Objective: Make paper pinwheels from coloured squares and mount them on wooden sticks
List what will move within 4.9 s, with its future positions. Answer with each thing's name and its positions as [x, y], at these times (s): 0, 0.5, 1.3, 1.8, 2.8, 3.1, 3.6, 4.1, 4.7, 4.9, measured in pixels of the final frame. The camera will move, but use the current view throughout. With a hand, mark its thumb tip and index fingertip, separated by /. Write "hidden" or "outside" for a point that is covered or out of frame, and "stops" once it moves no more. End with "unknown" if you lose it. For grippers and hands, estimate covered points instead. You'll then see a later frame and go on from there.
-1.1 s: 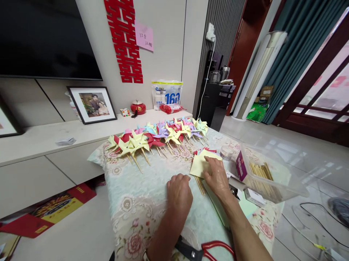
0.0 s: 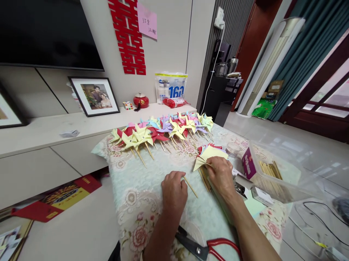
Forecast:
yellow paper square: [203, 161] [178, 197] [176, 192] [177, 189] [177, 189] [177, 189] [177, 190] [177, 191] stops
left hand: [179, 182]/[185, 175] [168, 203]/[170, 180] [169, 200]/[173, 195] [167, 196]/[169, 189] [175, 199]/[179, 197] [176, 200]/[180, 197] [176, 202]/[180, 198] [174, 210]/[179, 200] [170, 217]/[175, 205] [168, 217]/[174, 204]
right hand: [211, 168]/[206, 165] [181, 194]/[180, 198] [184, 196]/[177, 186] [185, 188]/[180, 179] [185, 188]/[181, 179] [186, 189]/[181, 180] [185, 191]/[181, 180] [181, 196]/[180, 178] [185, 196]/[179, 178] [185, 195]/[179, 179]

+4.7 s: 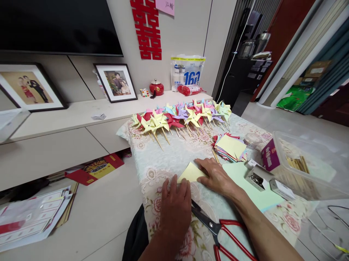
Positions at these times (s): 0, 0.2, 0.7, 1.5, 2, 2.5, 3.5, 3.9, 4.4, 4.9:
yellow paper square: [191, 173] [191, 174] [191, 171] [200, 164] [202, 171] [201, 173] [202, 171] [199, 167] stops
left hand: [185, 193]/[190, 185] [184, 193]/[189, 184] [188, 193]/[196, 189] [200, 166]/[198, 170] [199, 169]/[199, 174] [199, 170]/[198, 176] [199, 171]/[198, 175] [197, 170]/[196, 174] [198, 171]/[197, 174] [197, 171]/[195, 176]
right hand: [199, 178]/[194, 162] [199, 177]/[194, 163] [200, 175]/[195, 161] [205, 166]/[201, 153] [203, 162]/[204, 165] [201, 167]/[203, 167] [202, 166]/[200, 162] [200, 171]/[197, 157] stops

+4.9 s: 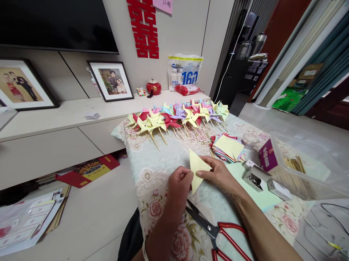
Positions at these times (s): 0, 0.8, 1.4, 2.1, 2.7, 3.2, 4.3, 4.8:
yellow paper square: [197, 170] [199, 172] [199, 173] [197, 178] [197, 176] [197, 173] [199, 177] [198, 177]
left hand: [194, 173]/[192, 178] [196, 173]/[194, 177] [195, 173]/[193, 178] [194, 172]/[192, 176] [192, 171]/[192, 174] [192, 169]/[192, 172] [198, 169]/[197, 171] [197, 169]/[200, 174]
right hand: [197, 174]/[194, 161] [198, 173]/[195, 162] [197, 172]/[198, 168] [199, 172]/[194, 172] [199, 170]/[192, 159] [205, 160]/[200, 154] [201, 168]/[199, 167] [199, 170]/[201, 171]

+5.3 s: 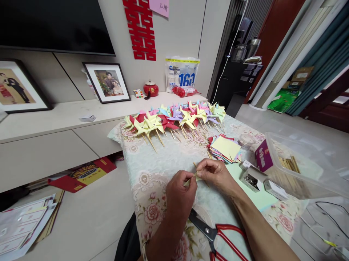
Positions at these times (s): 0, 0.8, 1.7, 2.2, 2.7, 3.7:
yellow paper square: [193, 179] [193, 178] [182, 184] [181, 185] [184, 186] [182, 191]
red-handled scissors: [213, 234] [213, 234] [213, 234] [213, 234] [215, 237] outside
left hand: [191, 177]/[194, 180] [190, 177]/[193, 179] [174, 202]/[184, 192] [172, 207]/[183, 193] [175, 203]/[184, 194] [175, 195]/[183, 189]
right hand: [195, 174]/[198, 173] [195, 173]/[194, 169] [188, 186]/[183, 177] [188, 187]/[180, 175] [234, 249]/[233, 251] outside

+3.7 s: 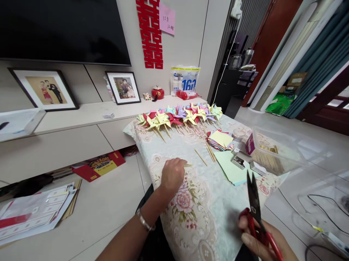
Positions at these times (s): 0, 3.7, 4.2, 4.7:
yellow paper square: [186, 165] [192, 217] [193, 218] [191, 206]
red-handled scissors: [258, 219] hidden hidden [245, 221]
left hand: [181, 167]/[186, 165] [186, 211]/[185, 214] [191, 215]/[189, 216] [189, 205]/[184, 204]

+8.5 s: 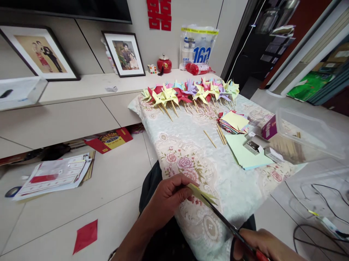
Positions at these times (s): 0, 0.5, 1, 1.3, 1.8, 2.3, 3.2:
yellow paper square: [201, 194] [202, 196] [194, 185] [192, 181] [196, 179] [203, 153] [201, 156]
red-handled scissors: hidden hidden hidden [261, 177] [251, 157] [256, 157] [256, 157]
left hand: [193, 190]/[197, 190] [195, 190]/[198, 192] [189, 181]/[192, 183] [188, 179]/[188, 179] [192, 178]/[191, 177] [201, 155]/[198, 144] [203, 160]/[199, 149]

